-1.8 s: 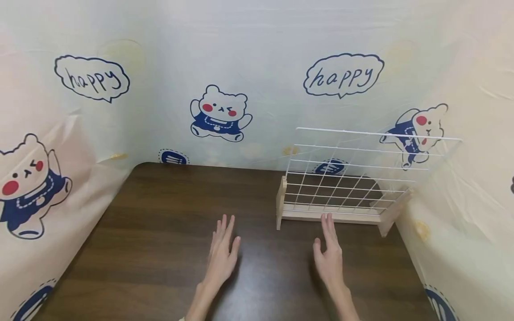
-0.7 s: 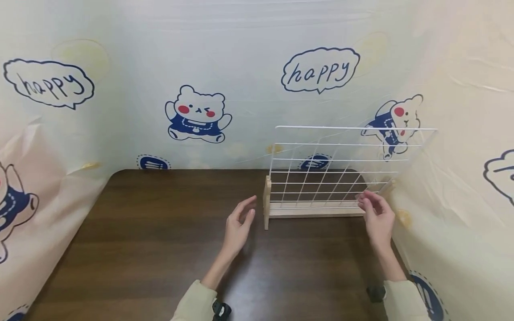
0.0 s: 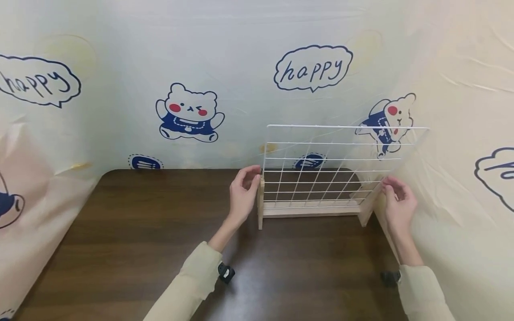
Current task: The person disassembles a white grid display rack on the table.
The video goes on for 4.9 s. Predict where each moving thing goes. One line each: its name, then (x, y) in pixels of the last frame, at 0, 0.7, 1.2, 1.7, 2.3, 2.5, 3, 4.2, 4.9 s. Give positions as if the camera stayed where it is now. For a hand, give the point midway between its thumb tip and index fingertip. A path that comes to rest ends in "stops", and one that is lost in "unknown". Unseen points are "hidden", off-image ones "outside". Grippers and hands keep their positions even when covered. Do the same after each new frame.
left hand: (251, 172) (259, 162) (258, 162) (259, 162) (259, 162) (259, 162) (259, 161) (261, 158) (261, 155)
right hand: (381, 182) (387, 170) (388, 165) (386, 163) (385, 163) (385, 162) (386, 161) (390, 158) (392, 156)

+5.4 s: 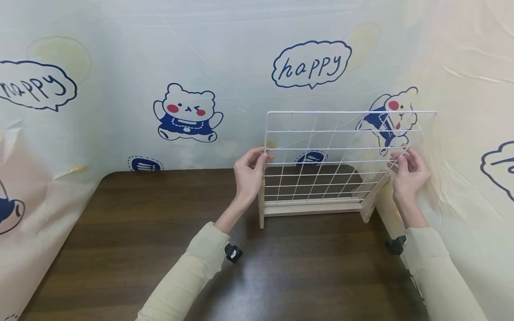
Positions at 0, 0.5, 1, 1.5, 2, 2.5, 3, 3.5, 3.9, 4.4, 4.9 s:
white wire grid panel: (328, 168) (328, 166) (330, 163) (331, 161) (332, 157) (333, 154) (334, 151) (336, 148) (337, 146) (339, 143) (340, 140)
left hand: (260, 152) (261, 149) (261, 146) (261, 143) (260, 139) (259, 135) (261, 131) (262, 127) (263, 123) (264, 119) (263, 115)
right hand: (395, 150) (397, 148) (399, 145) (402, 141) (406, 136) (408, 131) (410, 130) (413, 126) (416, 124) (418, 121) (421, 117)

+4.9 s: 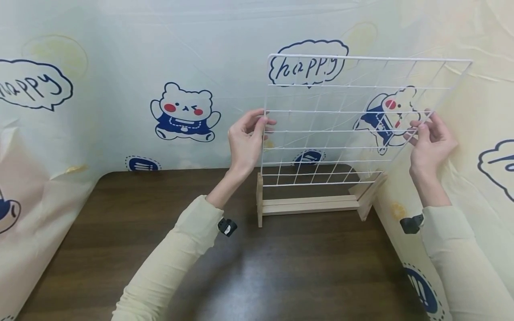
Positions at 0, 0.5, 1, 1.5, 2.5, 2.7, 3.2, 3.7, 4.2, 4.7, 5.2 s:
white wire grid panel: (337, 139) (339, 136) (342, 130) (344, 127) (345, 122) (342, 123) (328, 132) (318, 139) (304, 144) (288, 149) (280, 158)
left hand: (260, 114) (261, 109) (261, 101) (261, 96) (258, 90) (257, 91) (247, 100) (239, 108) (229, 114) (212, 119) (205, 132)
right hand: (417, 116) (422, 111) (427, 104) (431, 99) (436, 93) (435, 94) (415, 105) (400, 111) (386, 117) (366, 127) (355, 136)

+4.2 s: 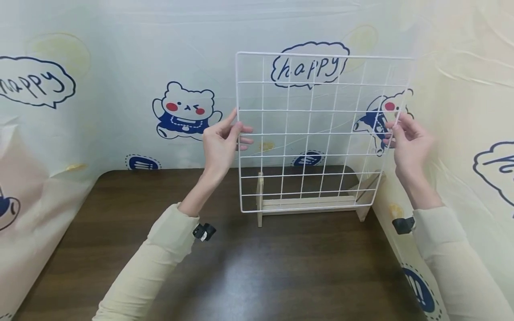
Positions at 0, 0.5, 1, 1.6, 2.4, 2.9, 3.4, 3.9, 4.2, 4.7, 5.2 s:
white wire grid panel: (306, 144) (289, 149) (281, 158) (275, 169) (262, 177) (257, 181) (245, 185) (234, 187) (223, 189) (212, 196) (196, 199)
left hand: (232, 113) (215, 119) (208, 131) (195, 142) (182, 149) (178, 158) (166, 160) (156, 162) (143, 164) (135, 175) (120, 178)
right hand: (386, 119) (366, 128) (356, 136) (340, 147) (325, 154) (319, 159) (307, 163) (297, 166) (285, 169) (274, 174) (259, 178)

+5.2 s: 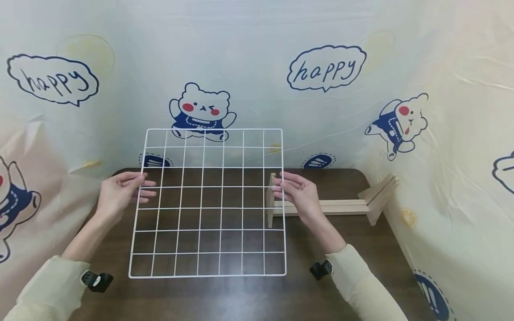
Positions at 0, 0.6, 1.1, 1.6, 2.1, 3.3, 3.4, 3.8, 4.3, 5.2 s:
white wire grid panel: (211, 198) (196, 201) (188, 202) (185, 204) (187, 209) (192, 216) (192, 216) (193, 217) (196, 219) (199, 221)
left hand: (139, 175) (124, 178) (116, 180) (115, 183) (117, 188) (127, 200) (127, 201) (132, 204) (135, 207) (141, 209)
right hand: (273, 179) (256, 185) (248, 184) (243, 189) (242, 195) (242, 208) (241, 208) (240, 212) (241, 213) (244, 212)

